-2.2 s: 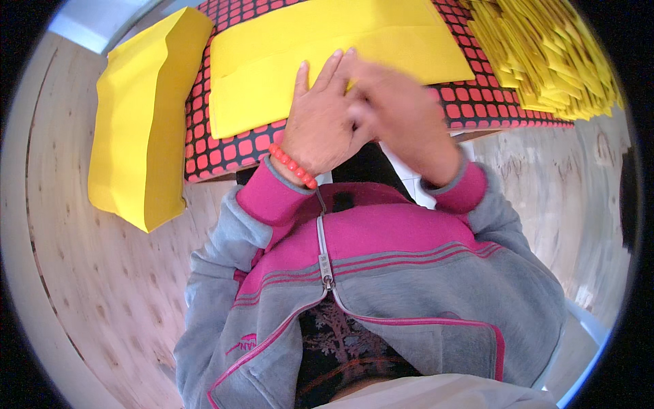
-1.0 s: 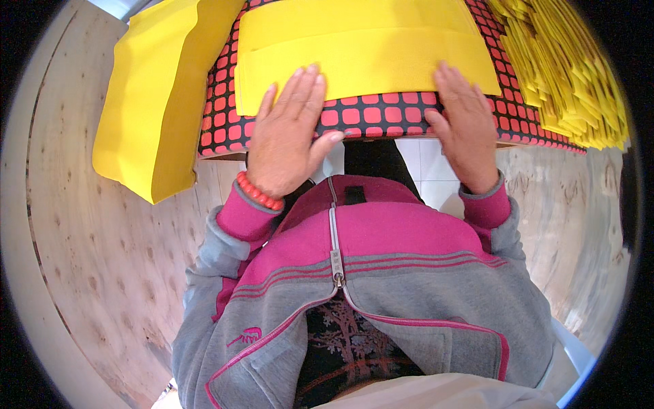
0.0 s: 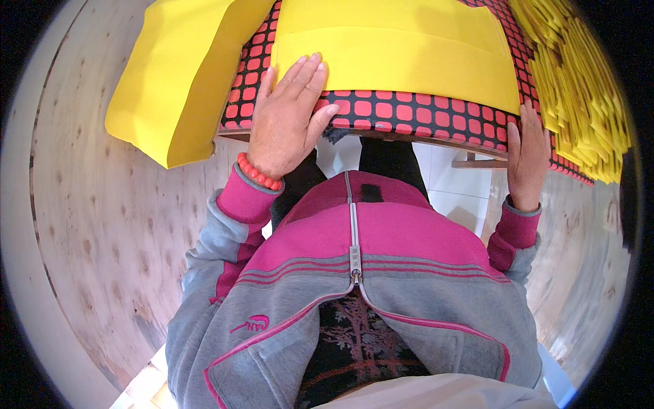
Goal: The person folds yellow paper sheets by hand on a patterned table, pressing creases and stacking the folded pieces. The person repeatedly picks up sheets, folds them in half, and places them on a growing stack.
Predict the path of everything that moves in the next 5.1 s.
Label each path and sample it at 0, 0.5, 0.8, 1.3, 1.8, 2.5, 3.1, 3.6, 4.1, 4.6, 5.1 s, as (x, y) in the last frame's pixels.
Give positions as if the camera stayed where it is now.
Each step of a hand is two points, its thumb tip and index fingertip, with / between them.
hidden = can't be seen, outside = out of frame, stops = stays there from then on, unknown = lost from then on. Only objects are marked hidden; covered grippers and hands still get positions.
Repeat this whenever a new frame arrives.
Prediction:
yellow paper sheet with a pink stripe: (401, 43) (403, 37) (427, 29) (404, 82) (388, 118) (411, 66) (407, 66) (405, 63) (405, 52) (399, 52) (396, 54)
left hand: (335, 106)/(326, 63) (313, 76)/(332, 55) (323, 41)/(335, 15) (395, 123)/(416, 132) (342, 154)/(360, 133) (346, 24)/(354, 19) (354, 131)/(351, 84) (296, 101)/(312, 81) (286, 63)/(286, 52) (285, 56)/(279, 52) (284, 56)/(272, 38)
right hand: (508, 121)/(524, 99) (476, 94)/(472, 62) (505, 102)/(500, 80) (421, 190)/(427, 185) (497, 130)/(511, 92) (387, 140)/(386, 127) (385, 111)/(383, 101) (494, 125)/(486, 101) (510, 81)/(504, 66) (506, 70)/(507, 67) (506, 64)/(510, 50)

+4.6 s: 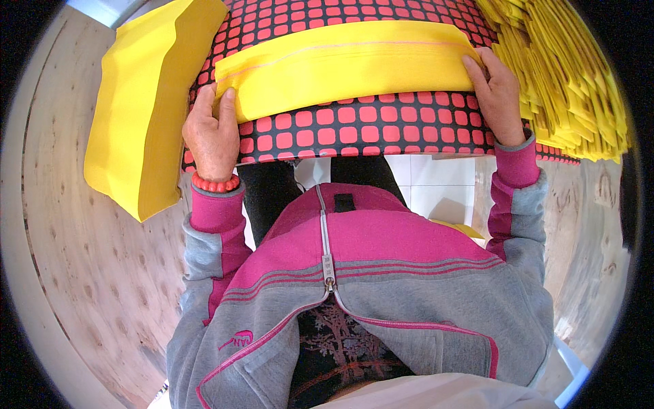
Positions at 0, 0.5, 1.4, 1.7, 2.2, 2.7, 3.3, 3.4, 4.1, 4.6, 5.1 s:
left hand: (229, 93)/(223, 88) (227, 94)/(214, 76) (223, 91)/(212, 73) (326, 88)/(316, 48) (369, 94)/(359, 48) (367, 89)/(364, 49) (367, 94)/(370, 54) (363, 93)/(363, 58) (288, 133)/(268, 116) (323, 125)/(303, 105) (319, 130)/(294, 94)
right hand: (465, 60)/(468, 56) (465, 54)/(469, 37) (468, 71)/(474, 49) (468, 71)/(474, 48) (443, 76)/(457, 47) (424, 101)/(444, 80) (426, 71)/(428, 45) (397, 60)/(389, 31) (388, 82)/(385, 36) (388, 68)/(386, 36) (384, 81)/(386, 37)

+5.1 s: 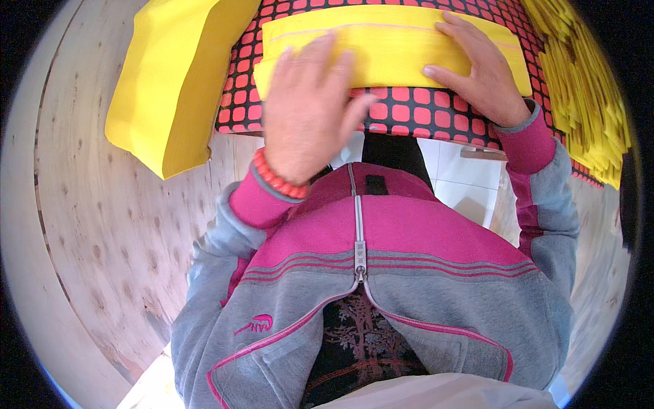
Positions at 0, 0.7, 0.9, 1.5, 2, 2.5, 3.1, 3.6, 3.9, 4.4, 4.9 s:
yellow paper sheet with a pink stripe: (399, 46) (401, 46) (403, 45) (406, 43) (405, 40) (406, 42) (396, 101) (393, 40) (389, 40) (412, 54) (418, 55)
left hand: (370, 104)/(349, 63) (426, 49)/(424, 11) (396, 46)/(376, 3) (369, 49)/(345, 7) (380, 37)/(369, 1) (303, 44)/(280, 15) (378, 124)/(411, 130) (408, 111)/(430, 132) (430, 133)/(439, 120) (461, 132)/(467, 102) (456, 133)/(465, 117)
right hand: (436, 68)/(442, 25) (431, 65)/(441, 26) (430, 67)/(442, 27) (435, 42)/(433, 24) (441, 29)/(441, 7) (494, 32)/(495, 17) (494, 148)/(498, 151) (483, 49)/(478, 43) (495, 37)/(494, 33) (485, 46)/(491, 36) (486, 47)/(491, 37)

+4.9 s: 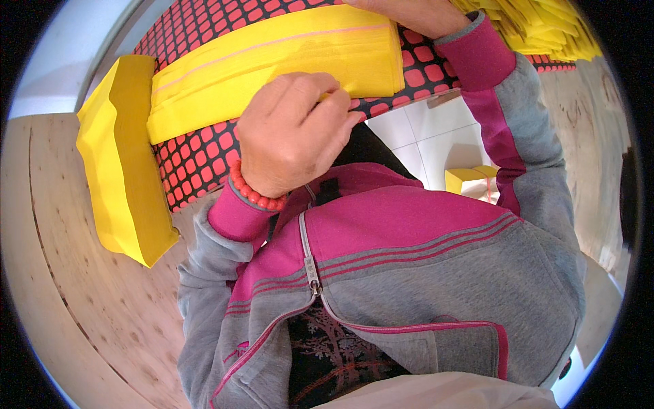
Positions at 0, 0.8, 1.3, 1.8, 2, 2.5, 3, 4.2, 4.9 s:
yellow paper sheet with a pink stripe: (274, 63) (263, 65) (255, 69) (289, 135) (291, 146) (260, 207) (153, 117) (224, 73) (208, 79)
left hand: (350, 114)/(343, 95) (368, 126)/(364, 88) (312, 181)/(336, 171) (295, 133)/(331, 111) (302, 141)/(325, 116) (249, 201)/(263, 157) (122, 63)/(122, 19) (220, 105)/(191, 93) (273, 109)/(242, 63)
right hand: (346, 2)/outside (365, 7)/outside (358, 14)/(362, 4) (413, 142)/(423, 134) (395, 150)/(395, 148) (235, 66)/(230, 83) unknown

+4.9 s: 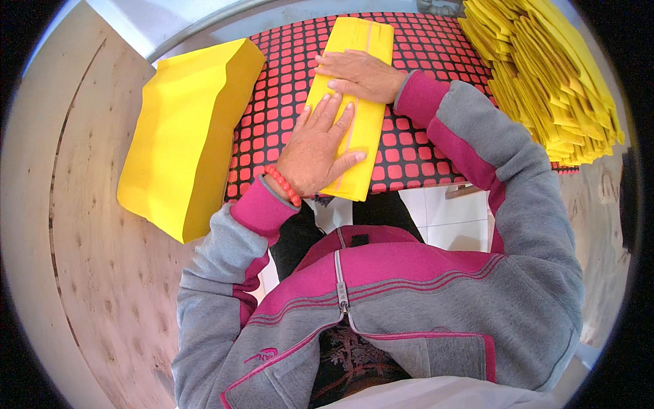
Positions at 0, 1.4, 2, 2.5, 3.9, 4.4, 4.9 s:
yellow paper sheet with a pink stripe: (349, 94) (349, 94) (349, 94) (349, 94) (363, 112) (376, 115) (380, 119)
left hand: (361, 155)/(348, 108) (332, 212)/(323, 154) (359, 156)/(345, 112) (315, 234)/(317, 204) (328, 188)/(323, 164) (355, 208)/(354, 185) (344, 220)/(351, 219)
right hand: (332, 86)/(318, 68) (353, 28)/(350, 17) (341, 71)/(328, 53) (340, 67)/(326, 49) (356, 230)/(344, 210) (371, 186)/(352, 186) (390, 179)/(369, 184)

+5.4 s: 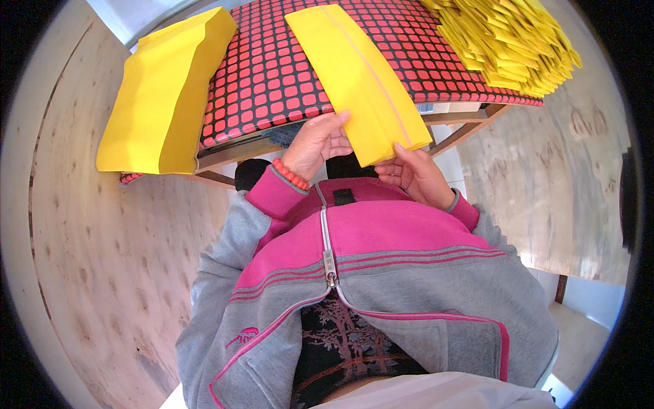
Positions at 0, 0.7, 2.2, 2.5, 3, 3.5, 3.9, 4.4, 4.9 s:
yellow paper sheet with a pink stripe: (360, 80) (369, 81) (492, 12) hidden outside outside outside hidden hidden
left hand: (338, 112)/(355, 118) (378, 127)/(380, 133) outside outside outside outside outside (269, 190)/(277, 188) (244, 204)/(250, 199)
right hand: (398, 141)/(377, 147) (406, 134)/(408, 113) (574, 55)/(558, 32) unknown

